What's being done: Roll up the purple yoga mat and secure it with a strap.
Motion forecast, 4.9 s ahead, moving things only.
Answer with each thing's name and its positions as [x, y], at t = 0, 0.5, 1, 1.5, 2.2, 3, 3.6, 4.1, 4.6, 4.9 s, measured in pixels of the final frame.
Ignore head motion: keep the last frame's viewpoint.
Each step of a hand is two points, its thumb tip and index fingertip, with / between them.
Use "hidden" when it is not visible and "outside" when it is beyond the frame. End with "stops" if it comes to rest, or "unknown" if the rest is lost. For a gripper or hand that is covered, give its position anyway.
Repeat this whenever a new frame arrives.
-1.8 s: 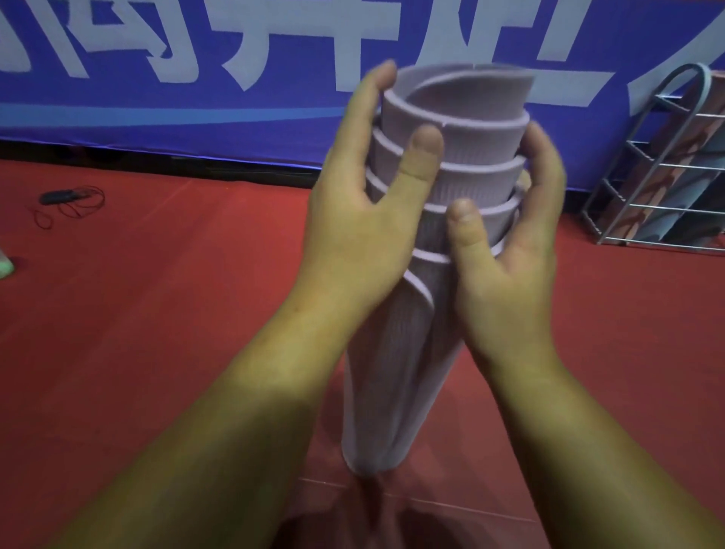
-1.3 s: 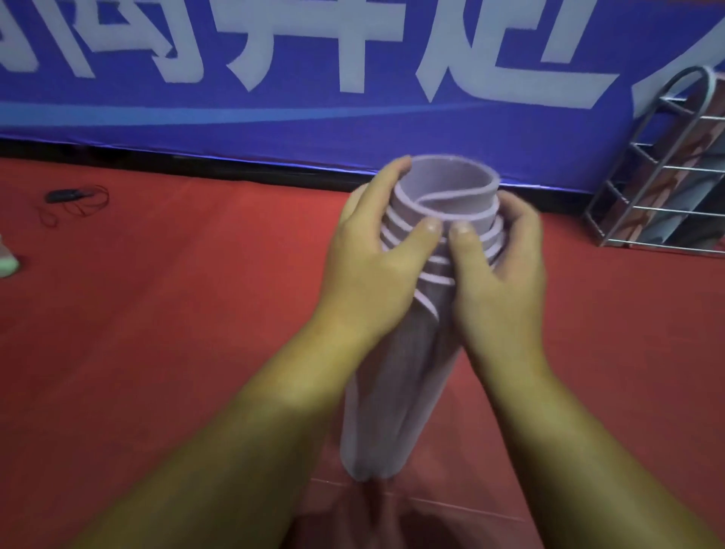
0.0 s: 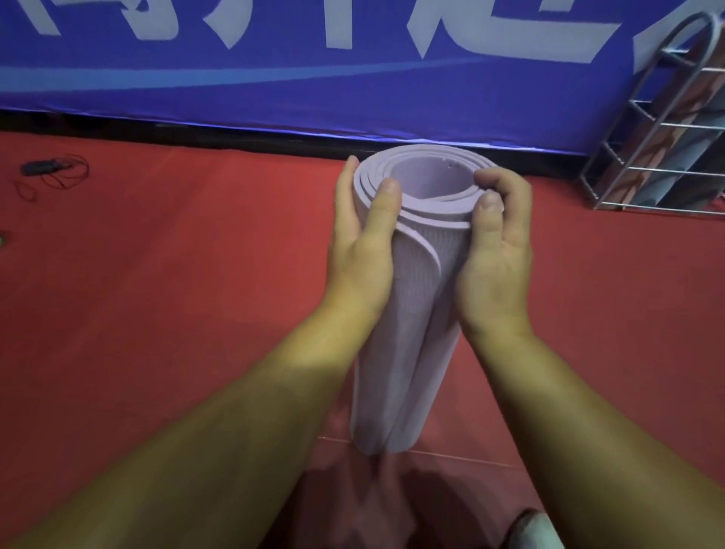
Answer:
purple yoga mat: [410, 303] [415, 306] [446, 353] [471, 453] outside outside outside [603, 444] [450, 398] [415, 381]
black elastic strap: hidden hidden hidden hidden hidden outside outside [714, 332] [567, 189] [524, 219]
left hand: [398, 183]/[358, 162] [391, 202]/[361, 162] [503, 262]/[429, 153] [602, 347]/[555, 265] outside/[695, 487] outside outside outside/[706, 302] [508, 344]/[431, 231] [453, 334]/[393, 241]
right hand: [483, 197]/[472, 182] [480, 210]/[482, 177] [534, 221]/[569, 188] [605, 324]/[592, 320] outside/[671, 544] outside outside [674, 353]/[649, 337] [542, 230]/[518, 213] [523, 250]/[518, 201]

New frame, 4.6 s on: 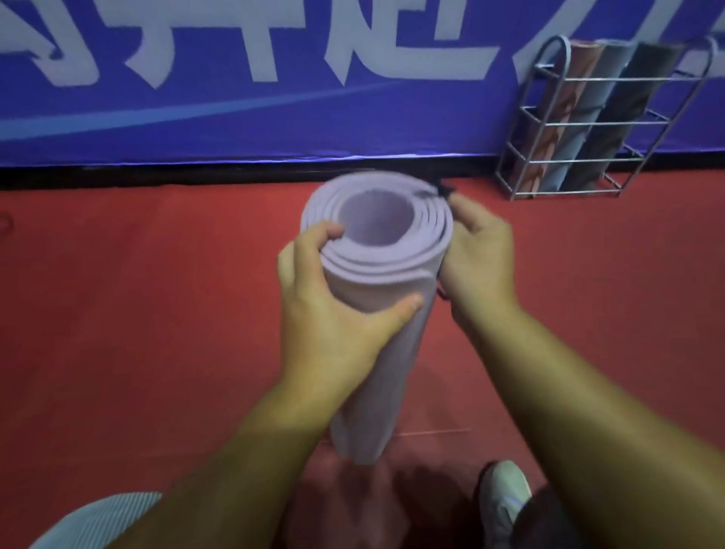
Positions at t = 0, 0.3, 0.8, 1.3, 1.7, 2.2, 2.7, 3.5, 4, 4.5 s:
purple yoga mat: [379, 345] [357, 343] [368, 339] [365, 339] [364, 318] [345, 334] [350, 348] [359, 340] [353, 344] [355, 334]
black elastic strap: [443, 192] [420, 217] [422, 199] [408, 197] [381, 226] [347, 218] [350, 341] [368, 339] [361, 340] [359, 347]
left hand: [414, 302]/[348, 233] [380, 305]/[326, 244] [388, 276]/[374, 236] [377, 228]/[385, 232] [307, 240]/[303, 222] [256, 249]/[267, 206] [329, 246]/[338, 233] [325, 256]/[342, 241] [301, 222]/[332, 243] [303, 305]/[320, 304]
right hand: [434, 223]/[414, 213] [425, 239]/[413, 204] [374, 247]/[420, 153] [352, 278]/[365, 233] [367, 283]/[376, 242] [349, 323]/[364, 277] [378, 281]/[356, 278] [417, 219]/[424, 214] [404, 274]/[390, 272] [395, 294]/[379, 284]

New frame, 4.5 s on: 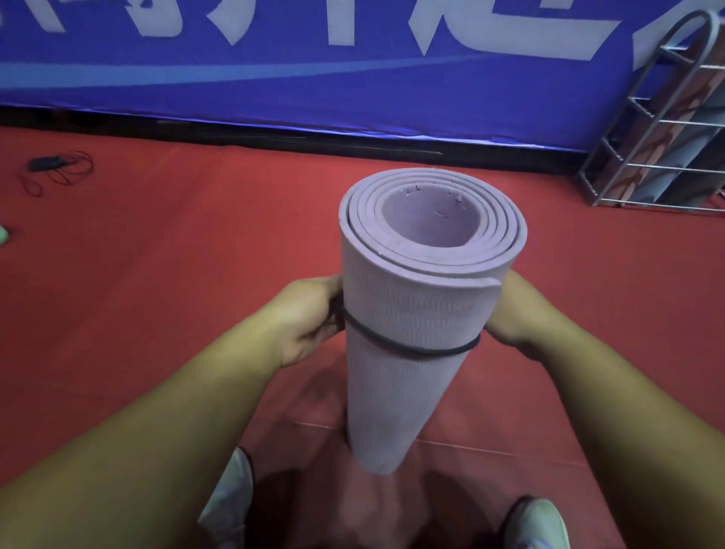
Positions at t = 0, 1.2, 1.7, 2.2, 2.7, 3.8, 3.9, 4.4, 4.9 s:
purple yoga mat: [406, 334] [407, 326] [414, 343] [397, 250] [402, 247] outside outside outside outside
black elastic strap: [408, 350] [392, 401] [396, 416] [393, 309] [404, 269] outside outside outside outside
left hand: [353, 291]/[371, 294] [339, 340]/[364, 323] [349, 415]/[363, 344] [373, 283]/[353, 248] [375, 239]/[364, 234] outside outside outside outside
right hand: [460, 297]/[441, 282] [443, 344]/[437, 348] [451, 382]/[432, 359] [427, 293]/[425, 255] [435, 244]/[437, 242] outside outside outside outside

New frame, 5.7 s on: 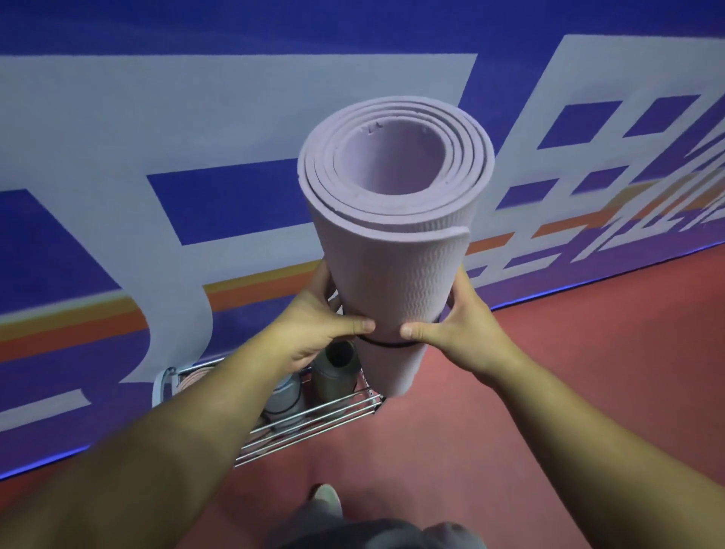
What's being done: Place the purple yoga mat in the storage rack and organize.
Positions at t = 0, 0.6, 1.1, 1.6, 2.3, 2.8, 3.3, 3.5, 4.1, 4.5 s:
purple yoga mat: [393, 272] [367, 239] [420, 215] [407, 246] [370, 257] [398, 279] [400, 307] [385, 296] [391, 322] [365, 317]
black elastic strap: [389, 344] [373, 312] [420, 293] [411, 306] [379, 319] [388, 329] hidden hidden hidden hidden
left hand: [371, 334]/[361, 272] [350, 297]/[324, 228] [400, 272]/[375, 217] [395, 269]/[373, 243] [348, 310]/[335, 266] [346, 261]/[362, 263] [369, 290]/[388, 300] [331, 283]/[359, 288] [354, 320]/[363, 323] [359, 317]/[343, 314]
right hand: [397, 333]/[428, 246] [386, 285]/[387, 233] [445, 277]/[442, 209] [423, 280]/[428, 223] [409, 281]/[387, 248] [416, 268]/[402, 270] [416, 312]/[401, 320] [417, 274]/[391, 285] [420, 288]/[404, 298] [379, 313]/[380, 290]

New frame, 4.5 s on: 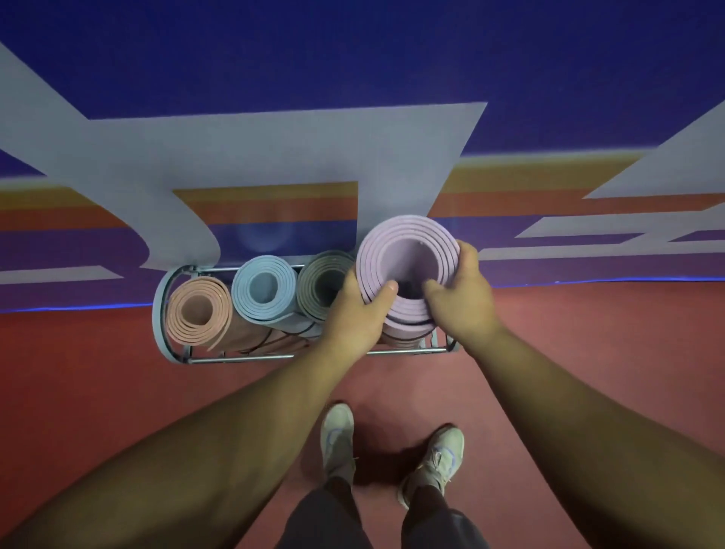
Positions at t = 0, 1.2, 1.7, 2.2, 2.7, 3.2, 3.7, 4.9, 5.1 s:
purple yoga mat: [408, 283] [393, 289] [420, 296] stops
peach yoga mat: [204, 314] [204, 314] [204, 314] [204, 314] [198, 312] [203, 314] [218, 311] [228, 294] [215, 297]
left hand: [396, 283]/[379, 267] [374, 305]/[374, 271] [395, 286]/[381, 273] [409, 305]/[404, 266] [237, 341]/[232, 318] [173, 336]/[181, 345] [210, 323]/[213, 331] [223, 296]/[242, 319] [267, 319]/[272, 330]
right hand: [431, 282]/[444, 244] [417, 286]/[422, 250] [438, 295]/[447, 278] [409, 340]/[419, 308] [341, 356]/[324, 324] [207, 326]/[217, 306] [211, 298]/[236, 277] [281, 280]/[297, 260] [289, 289]/[309, 275]

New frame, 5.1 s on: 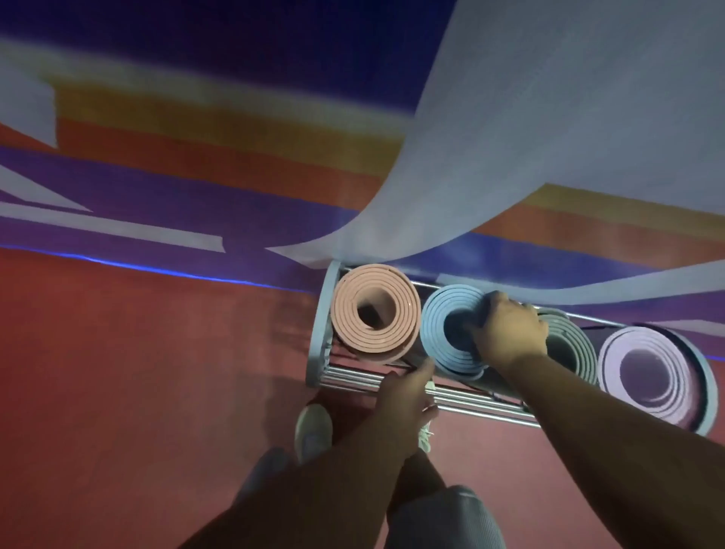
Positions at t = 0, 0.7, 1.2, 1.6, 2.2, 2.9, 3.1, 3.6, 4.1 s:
purple yoga mat: [643, 376] [643, 376] [643, 376] [643, 376] [620, 372] [624, 370] [622, 370] [622, 352] [654, 361]
light blue yoga mat: [457, 329] [453, 321] [456, 323] [448, 317] stops
dark green yoga mat: [564, 349] [536, 353] [538, 364] [541, 369] [561, 348] stops
left hand: [435, 356]/[429, 368] [449, 337]/[438, 348] [474, 339]/[450, 357] [524, 372]/[517, 375] [555, 342]/[514, 360] [636, 396]/[625, 394] [622, 400]/[616, 393] [622, 371]/[610, 365] [579, 362]/[575, 323]
right hand: [466, 322]/[490, 308] [533, 318]/[532, 286] [544, 339]/[557, 329] [542, 340]/[553, 335] [660, 358]/[690, 328] [654, 363]/[659, 349] [646, 357]/[660, 355] [647, 359]/[647, 330] [577, 354]/[595, 312]

